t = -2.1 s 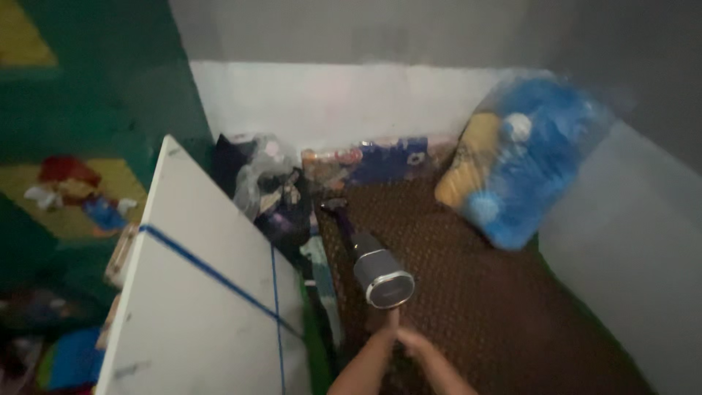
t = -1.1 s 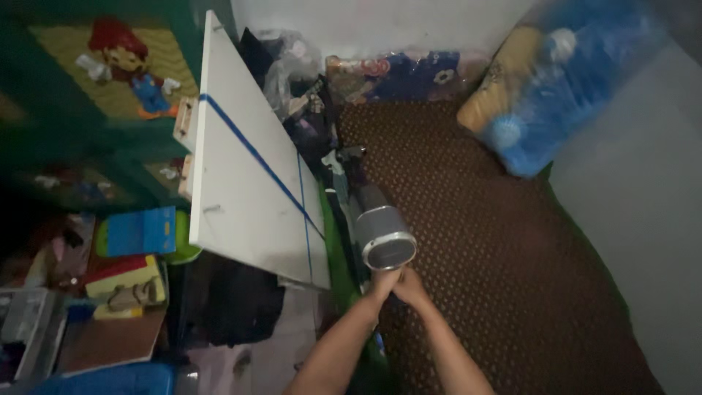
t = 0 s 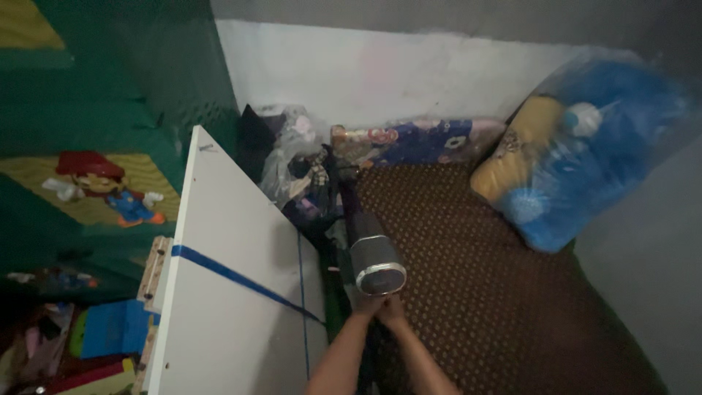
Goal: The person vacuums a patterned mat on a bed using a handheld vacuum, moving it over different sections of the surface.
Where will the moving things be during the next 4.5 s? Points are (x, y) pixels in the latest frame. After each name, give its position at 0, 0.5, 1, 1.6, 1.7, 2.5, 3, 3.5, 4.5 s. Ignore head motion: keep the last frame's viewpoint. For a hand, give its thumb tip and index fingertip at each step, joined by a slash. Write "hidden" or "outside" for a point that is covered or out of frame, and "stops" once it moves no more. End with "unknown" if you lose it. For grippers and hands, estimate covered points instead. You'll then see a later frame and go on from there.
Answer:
grey and purple handheld vacuum cleaner: (366, 238) (390, 279) outside outside outside outside outside outside outside
left hand: (395, 286)/(375, 263) (420, 337)/(422, 320) outside unknown
right hand: (369, 297)/(370, 287) (390, 346)/(396, 330) outside outside outside outside outside outside outside

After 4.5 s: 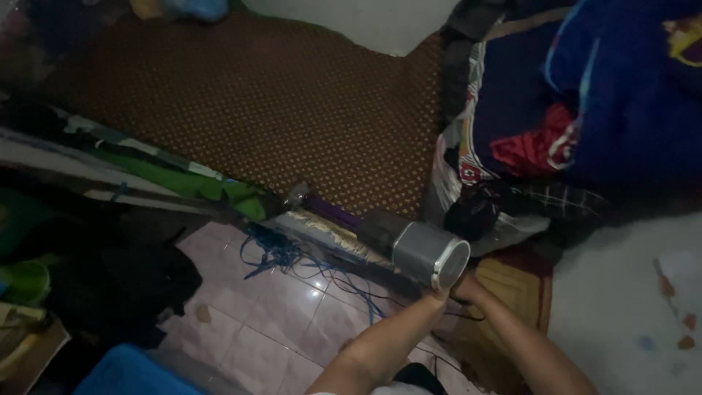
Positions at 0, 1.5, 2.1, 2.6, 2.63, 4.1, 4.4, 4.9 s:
grey and purple handheld vacuum cleaner: (395, 237) (535, 288) (510, 286) (511, 279) (507, 275) (340, 151) (341, 128) (343, 84)
right hand: (428, 285)/(426, 263) (626, 344)/(630, 317) (581, 327)/(583, 314) (579, 333)/(581, 322) (571, 329)/(573, 317) (320, 196)/(326, 197) (322, 164)/(327, 166) (323, 123)/(326, 126)

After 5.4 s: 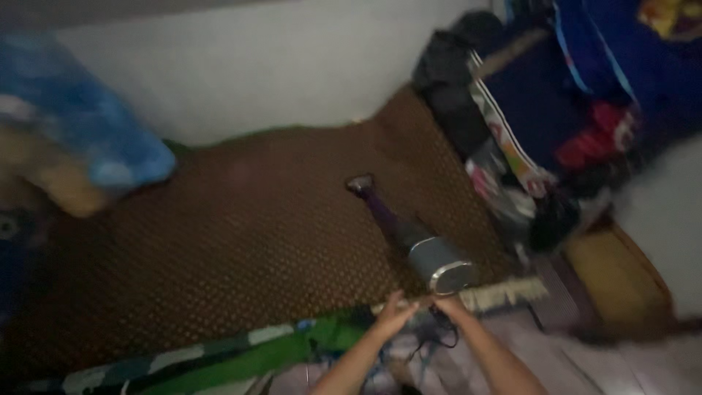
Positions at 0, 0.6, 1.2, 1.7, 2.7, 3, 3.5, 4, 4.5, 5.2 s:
grey and purple handheld vacuum cleaner: (417, 244) (426, 309) (367, 197) (374, 180) (438, 277) (419, 245) (405, 213) (375, 167) (380, 177) (399, 272)
left hand: (419, 302)/(401, 287) (467, 374)/(462, 362) (392, 249)/(382, 239) (391, 236)/(381, 227) (463, 339)/(458, 332) (441, 305)/(427, 293) (425, 257)/(415, 249) (401, 231)/(390, 229) (390, 243)/(386, 243) (351, 316)/(352, 307)
right hand: (425, 294)/(428, 293) (436, 361)/(436, 342) (370, 238)/(373, 235) (375, 209)/(377, 215) (449, 333)/(448, 321) (419, 298)/(423, 297) (399, 252)/(405, 256) (374, 201)/(378, 204) (373, 212)/(378, 219) (392, 320)/(394, 319)

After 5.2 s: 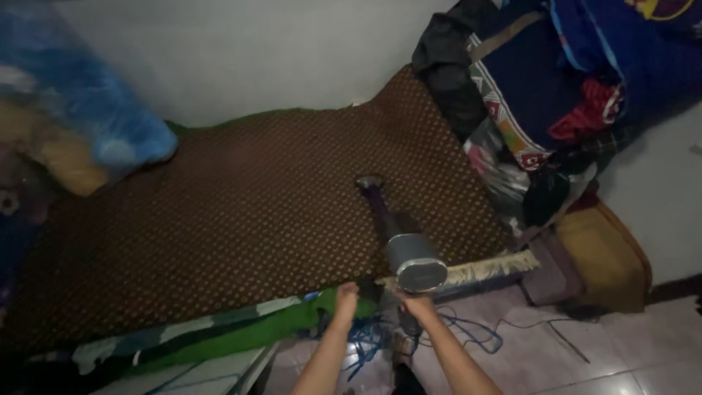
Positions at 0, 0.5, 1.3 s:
grey and purple handheld vacuum cleaner: (403, 244) (411, 217) (382, 185)
left hand: (353, 285)/(354, 277) (344, 278)/(347, 275) (361, 231)/(360, 233)
right hand: (394, 287)/(396, 287) (416, 264)/(418, 268) (410, 193)/(391, 192)

